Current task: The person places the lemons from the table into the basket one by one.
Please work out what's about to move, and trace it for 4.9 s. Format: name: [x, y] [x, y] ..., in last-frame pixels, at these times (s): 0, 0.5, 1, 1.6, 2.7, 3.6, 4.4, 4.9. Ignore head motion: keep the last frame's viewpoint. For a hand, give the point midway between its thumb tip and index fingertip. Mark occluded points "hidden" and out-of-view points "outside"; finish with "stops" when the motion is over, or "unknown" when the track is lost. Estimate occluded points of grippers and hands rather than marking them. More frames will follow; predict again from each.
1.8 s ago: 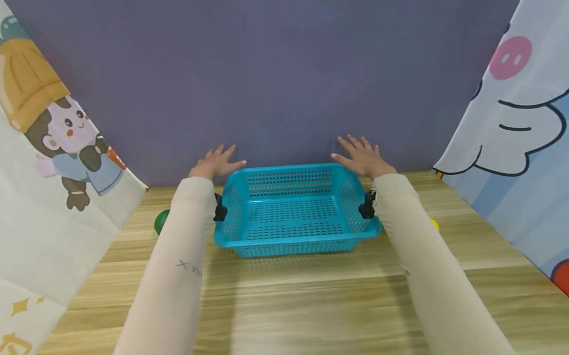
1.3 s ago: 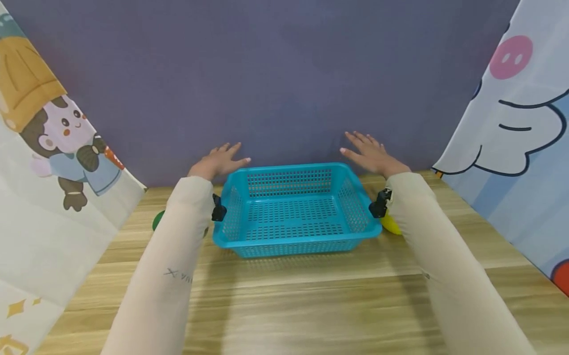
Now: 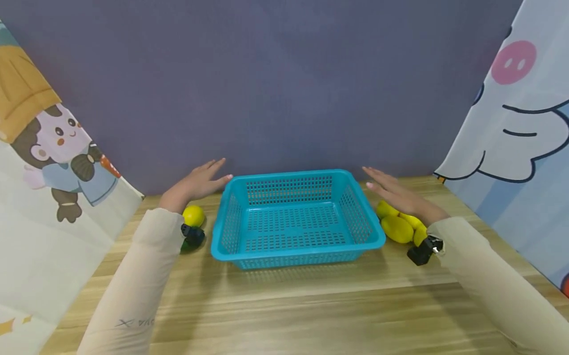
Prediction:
dark green lemon: [188, 242] [188, 242] [188, 242] [188, 242] [190, 236] [189, 237] [185, 220] [189, 203]
right hand: [370, 176] [375, 188] [381, 200] [380, 210] [374, 220] stops

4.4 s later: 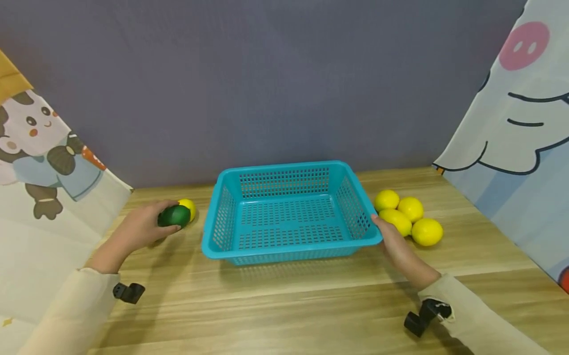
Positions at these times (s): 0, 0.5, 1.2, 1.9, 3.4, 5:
dark green lemon: [174, 217] [178, 200] [192, 184] [223, 166] [255, 180] [255, 199]
left hand: [179, 217] [183, 199] [198, 182] [229, 163] [262, 177] [264, 195]

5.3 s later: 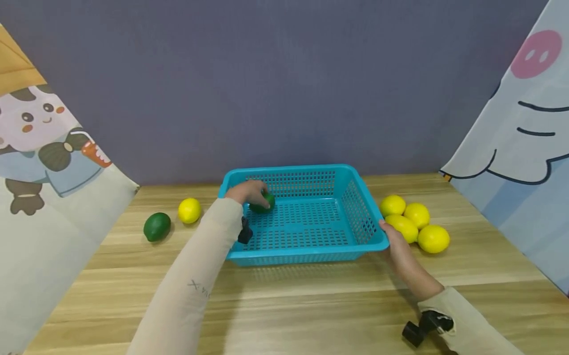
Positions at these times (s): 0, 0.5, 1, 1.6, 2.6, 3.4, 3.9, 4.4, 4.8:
left hand: [271, 199] [270, 201] [271, 202] [273, 203] [265, 189] [250, 179] [229, 178] [209, 185] [197, 189]

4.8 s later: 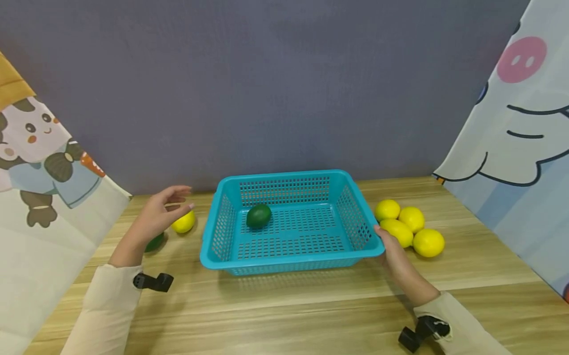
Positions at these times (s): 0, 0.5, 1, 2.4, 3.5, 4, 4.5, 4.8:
left hand: [192, 197] [178, 200] [165, 201] [158, 219] [159, 228] [158, 229] [153, 228] [153, 227]

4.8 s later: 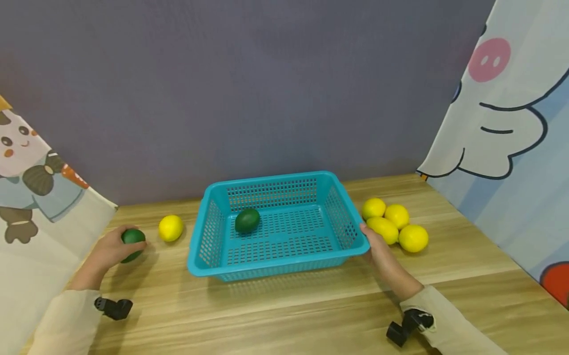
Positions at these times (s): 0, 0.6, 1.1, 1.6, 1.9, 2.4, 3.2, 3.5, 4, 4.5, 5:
dark green lemon: [131, 245] [138, 236] [149, 229] [161, 220] [169, 216] [188, 213] [216, 217] [226, 221] [236, 227] [242, 232] [243, 241]
left hand: [139, 236] [148, 228] [160, 221] [172, 212] [182, 209] [200, 207] [229, 213] [238, 218] [248, 225] [254, 231] [254, 243]

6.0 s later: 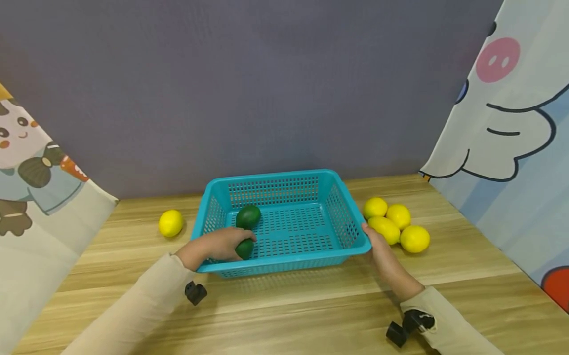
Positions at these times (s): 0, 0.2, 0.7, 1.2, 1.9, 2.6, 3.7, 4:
left hand: [251, 254] [249, 256] [248, 260] [246, 259] [243, 245] [213, 215] [184, 201] [182, 201]

